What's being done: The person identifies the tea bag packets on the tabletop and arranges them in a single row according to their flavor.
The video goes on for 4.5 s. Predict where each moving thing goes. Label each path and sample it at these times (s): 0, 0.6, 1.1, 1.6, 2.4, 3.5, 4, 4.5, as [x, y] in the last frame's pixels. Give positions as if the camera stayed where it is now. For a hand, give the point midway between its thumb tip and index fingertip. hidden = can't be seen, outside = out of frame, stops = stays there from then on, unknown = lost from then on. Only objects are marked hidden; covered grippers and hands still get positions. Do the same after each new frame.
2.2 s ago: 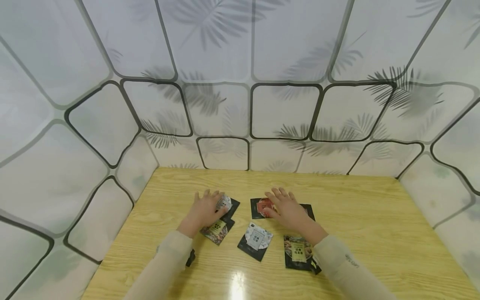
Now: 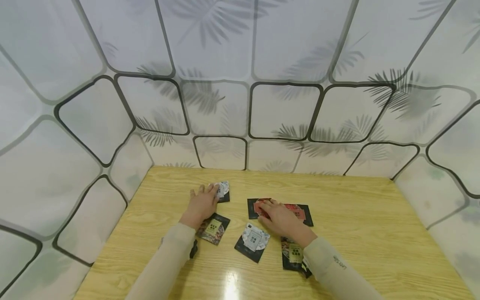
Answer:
white and black tea packet: [253, 242] [253, 242] [253, 242] [253, 242] [249, 241] [243, 226] [243, 215] [241, 210]

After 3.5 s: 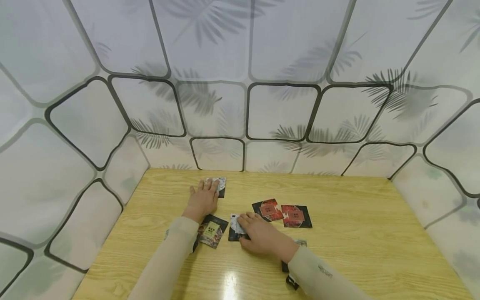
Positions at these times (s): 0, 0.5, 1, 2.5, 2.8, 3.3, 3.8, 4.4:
white and black tea packet: [241, 228] [241, 217] [239, 211] hidden hidden [238, 194] stops
right hand: [238, 227] [237, 216] [235, 210] unknown

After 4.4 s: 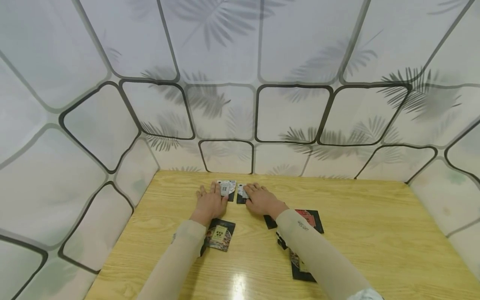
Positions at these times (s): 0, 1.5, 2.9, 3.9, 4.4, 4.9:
red and black tea packet: [277, 215] [277, 216] [276, 214] [277, 210] [279, 206] [281, 200]
right hand: [244, 193] [285, 212] [275, 215] [274, 212] [275, 210] [276, 202]

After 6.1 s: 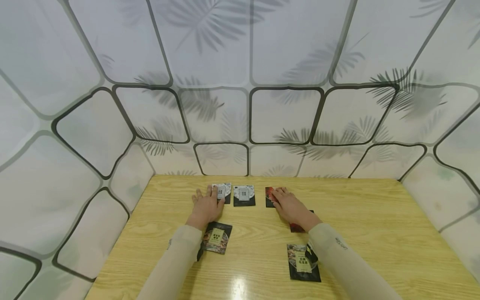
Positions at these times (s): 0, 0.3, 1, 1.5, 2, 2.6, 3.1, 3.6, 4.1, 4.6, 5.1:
red and black tea packet: [302, 221] [302, 221] [302, 221] [302, 221] [303, 221] [308, 219] [307, 217] [306, 212] [304, 207] [302, 203] [301, 199]
right hand: [272, 197] [272, 197] [291, 201] [305, 216] [307, 220] [308, 219] [306, 218] [303, 213] [301, 207] [299, 203] [298, 199]

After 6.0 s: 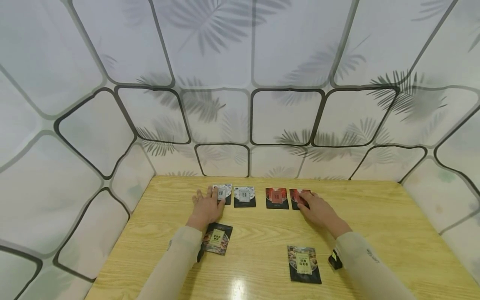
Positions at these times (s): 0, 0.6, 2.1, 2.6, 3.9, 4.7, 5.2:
dark tea packet with yellow label: [217, 239] [217, 239] [221, 237] [237, 234] [283, 226] [290, 226] [311, 230]
right hand: [298, 199] [287, 203] [232, 240] [247, 239] [292, 232] [289, 228] [304, 227]

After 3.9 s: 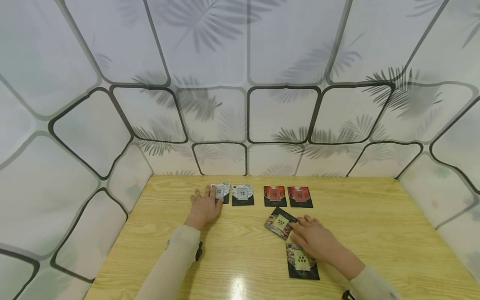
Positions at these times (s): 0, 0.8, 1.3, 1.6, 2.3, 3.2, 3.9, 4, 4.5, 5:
dark tea packet with yellow label: [281, 223] [288, 224] [309, 227] [312, 232] [320, 227] [332, 213] [331, 201] [331, 200] stops
right hand: [290, 230] [287, 225] [302, 225] [304, 225] [314, 223] [328, 209] [326, 197] [326, 196] stops

